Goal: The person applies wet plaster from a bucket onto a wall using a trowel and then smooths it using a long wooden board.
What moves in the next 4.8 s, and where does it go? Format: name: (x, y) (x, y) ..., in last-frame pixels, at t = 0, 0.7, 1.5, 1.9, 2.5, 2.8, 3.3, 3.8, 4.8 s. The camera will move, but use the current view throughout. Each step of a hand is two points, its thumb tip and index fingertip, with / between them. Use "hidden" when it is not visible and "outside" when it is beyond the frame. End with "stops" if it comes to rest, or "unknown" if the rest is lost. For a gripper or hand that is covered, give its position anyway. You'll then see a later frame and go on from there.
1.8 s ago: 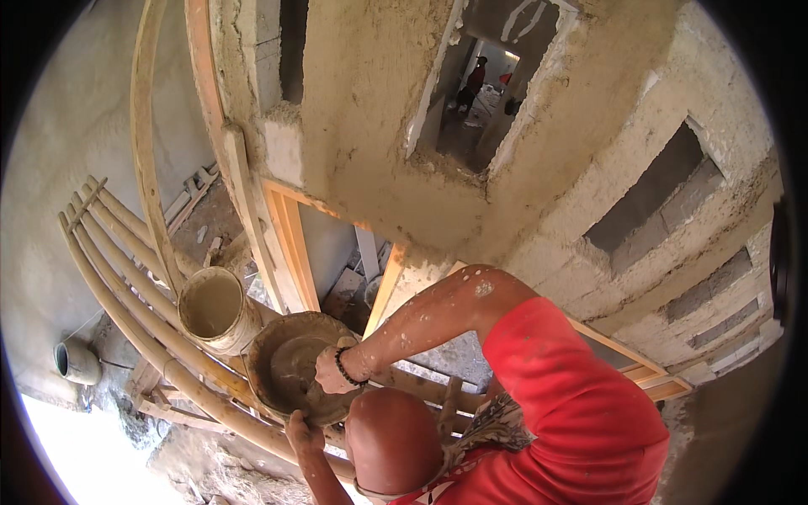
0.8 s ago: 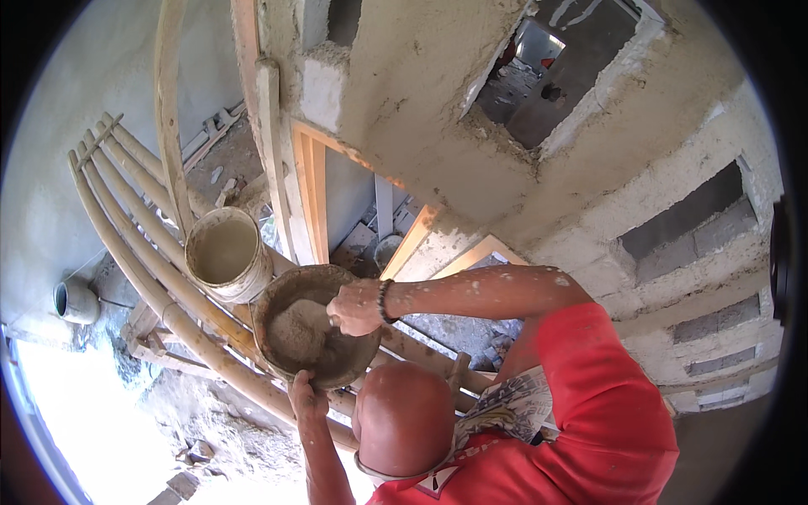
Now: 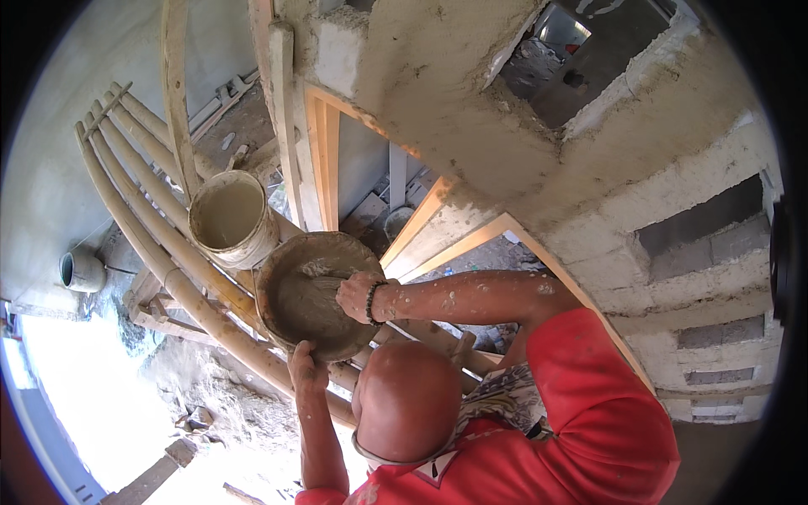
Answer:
black plaster bucket: (319, 297) (325, 295) (321, 286) (316, 285) (318, 288) (321, 292) (318, 303) (323, 297) (638, 276)
wooden-handled trowel: (324, 285) (328, 284) (318, 273) (317, 298) (329, 313) (321, 274) (315, 268) (328, 277) (635, 205)
left hand: (311, 344)/(314, 341) (318, 343)/(320, 336) (313, 335)/(313, 331) (314, 329)/(315, 323) (313, 334)/(313, 327) (307, 320)/(308, 311) (310, 333)/(317, 327) (319, 337)/(317, 327) (609, 439)/(610, 434)
right hand: (355, 305)/(356, 301) (353, 315)/(355, 310) (362, 294)/(356, 291) (345, 297)/(349, 291) (354, 309)/(359, 303) (343, 273)/(349, 272) (346, 275)/(345, 266) (348, 283)/(350, 278) (682, 285)/(662, 277)

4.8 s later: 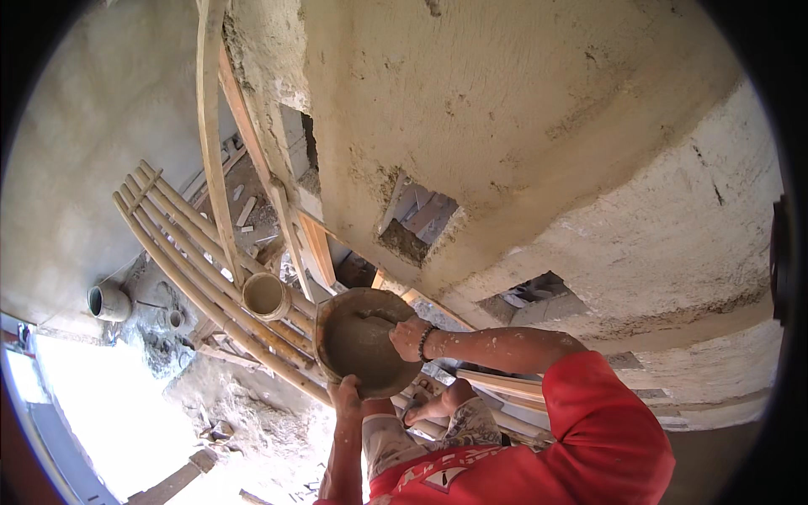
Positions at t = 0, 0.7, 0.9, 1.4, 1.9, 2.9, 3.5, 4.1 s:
black plaster bucket: (369, 342) (407, 325) (408, 325) (431, 328) (446, 340) (382, 385) (462, 362) (466, 356)
wooden-handled trowel: (381, 321) (418, 354) (449, 302) (487, 303) (478, 358) (468, 347) (516, 327) (507, 346)
left hand: (355, 377)/(355, 376) (381, 367)/(379, 348) (381, 366)/(380, 344) (401, 370)/(396, 346) (417, 389)/(409, 364) (372, 435)/(358, 412) (439, 416)/(431, 393) (438, 408)/(430, 388)
right hand: (403, 345)/(403, 340) (451, 362)/(453, 355) (475, 331)/(475, 314) (533, 328)/(536, 308) (519, 373)/(522, 354) (561, 323)/(539, 296) (553, 331)/(544, 319) (555, 352)/(547, 329)

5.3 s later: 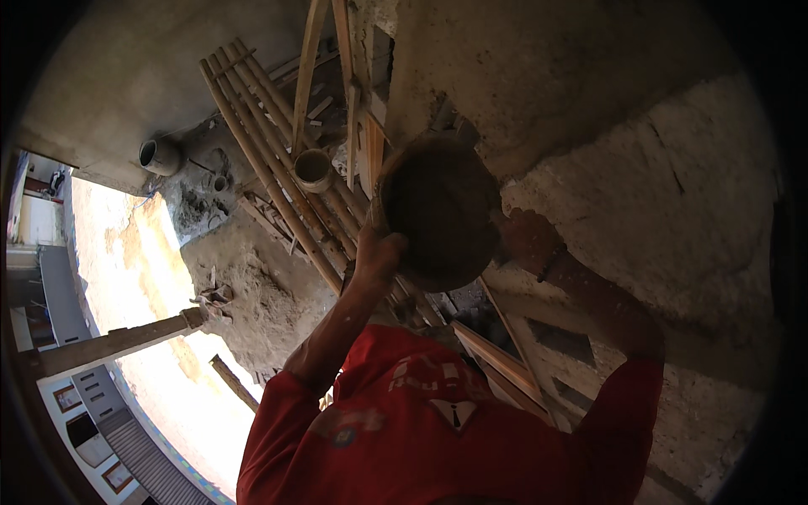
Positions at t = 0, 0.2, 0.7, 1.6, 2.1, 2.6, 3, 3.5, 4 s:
black plaster bucket: (437, 212) (433, 209) (374, 193) (393, 184) (439, 201) (420, 224) (435, 225) (470, 217) (454, 209)
wooden-handled trowel: (480, 217) (469, 237) (386, 140) (464, 149) (466, 217) (495, 203) (693, 84) (500, 230) (500, 197)
left hand: (403, 241)/(403, 221) (397, 236)/(402, 222) (344, 223)/(345, 205) (358, 214)/(357, 188) (396, 224)/(399, 207) (382, 246)/(384, 227) (399, 251)/(400, 226) (430, 234)/(433, 215) (413, 232)/(415, 206)
right hand: (507, 233)/(503, 218) (493, 250)/(489, 233) (478, 166)/(468, 122) (511, 174)/(505, 157) (506, 241)/(507, 225) (607, 242)/(596, 202) (700, 123)/(700, 95) (524, 256)/(518, 235) (552, 234)/(553, 204)

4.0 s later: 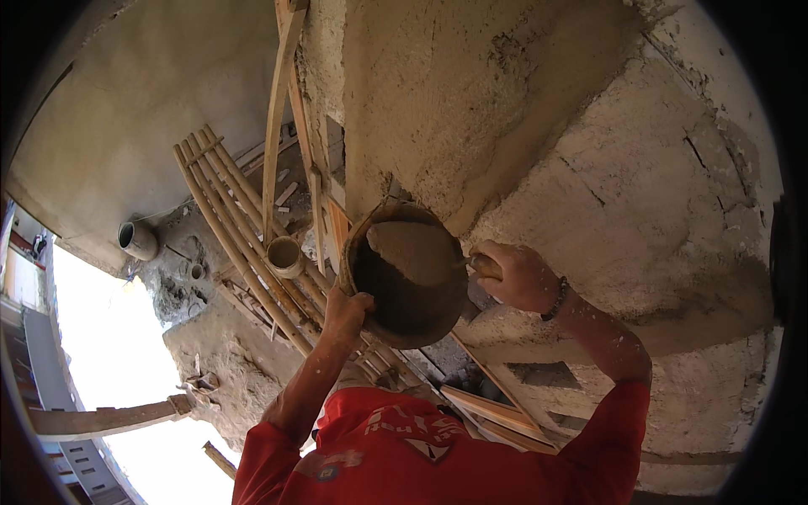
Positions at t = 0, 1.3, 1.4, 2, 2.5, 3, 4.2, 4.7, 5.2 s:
black plaster bucket: (404, 274) (429, 268) (423, 266) (387, 259) (370, 264) (398, 256) (316, 227) (324, 227) (337, 207)
wooden-handled trowel: (436, 256) (454, 276) (450, 293) (420, 215) outside (450, 229) (279, 24) (446, 48) (368, 227)
left hand: (372, 298)/(372, 277) (391, 290)/(391, 289) (388, 286)/(389, 287) (348, 285)/(350, 276) (337, 291)/(339, 284) (367, 280)/(367, 266) (288, 252)/(289, 243) (297, 248)/(300, 237) (305, 237)/(305, 238)
right hand: (486, 277)/(482, 252) (479, 303)/(476, 285) (475, 309)/(474, 289) (497, 229)/(497, 196) (664, 21)/(667, 13) (500, 247)/(494, 231) (397, 12)/outside (504, 71)/(499, 50) (395, 243)/(389, 225)

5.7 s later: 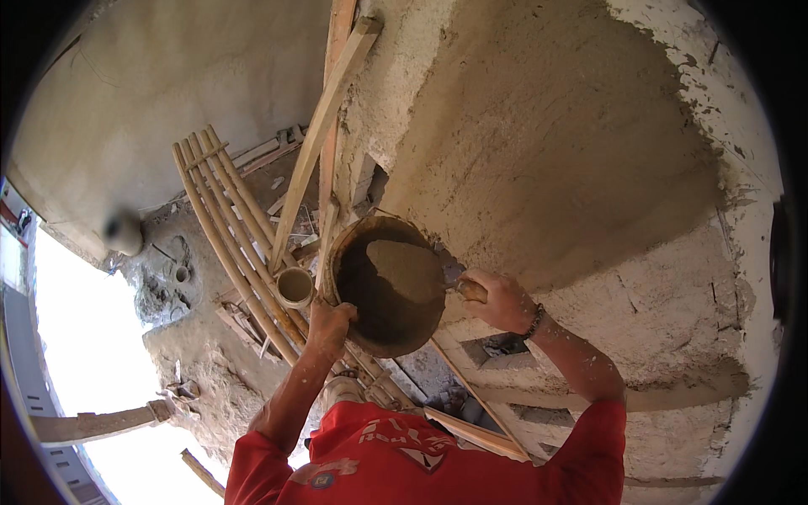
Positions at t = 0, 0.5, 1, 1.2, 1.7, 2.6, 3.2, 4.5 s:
black plaster bucket: (384, 285) (344, 297) (360, 296) (376, 297) (386, 294) (307, 313) (362, 320) (323, 331)
wooden-handled trowel: (423, 274) (449, 112) (492, 179) (433, 283) (403, 310) (434, 205) (399, 299) (387, 290)
left hand: (353, 309)/(353, 297) (321, 317)/(319, 306) (339, 321)/(336, 320) (350, 323)/(351, 319) (357, 327)/(354, 310) (288, 345)/(281, 322) (340, 345)/(342, 341) (309, 356)/(314, 353)
right hand: (470, 303)/(468, 278) (559, 144)/(539, 116) (539, 219)/(533, 193) (479, 295)/(469, 277) (431, 332)/(429, 313) (460, 219)/(463, 206) (433, 316)/(425, 301) (424, 289)/(423, 276)

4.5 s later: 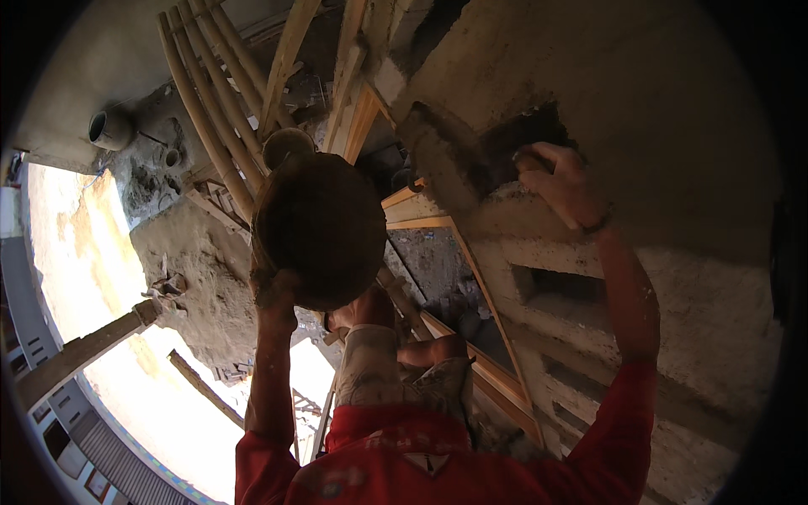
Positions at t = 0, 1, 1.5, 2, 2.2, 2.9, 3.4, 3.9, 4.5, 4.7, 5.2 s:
black plaster bucket: (319, 231) (385, 218) (363, 208) (339, 221) (345, 225) (380, 217) (363, 209) (347, 221) (366, 218) (366, 219) (346, 222)
wooden-handled trowel: (461, 167) (408, 236) (395, 204) (554, 94) (576, 121) (388, 227) (388, 216) (479, 153) (387, 218) (371, 226) (365, 215)
left hand: (291, 279)/(301, 273) (360, 259)/(362, 253) (330, 254)/(332, 256) (313, 268)/(314, 263) (321, 268)/(323, 264) (354, 241)/(358, 233) (339, 234)/(341, 226) (328, 236)/(328, 232) (349, 230)/(349, 221) (349, 231)/(348, 219) (326, 238)/(326, 233)
right hand: (539, 179)/(536, 155) (434, 253)/(430, 241) (447, 234)/(442, 206) (569, 129)/(573, 108) (573, 148)/(577, 124) (400, 241)/(397, 233) (418, 237)/(419, 220) (485, 184)/(494, 169) (404, 234)/(402, 225) (388, 240)/(387, 227) (396, 231)/(395, 215)

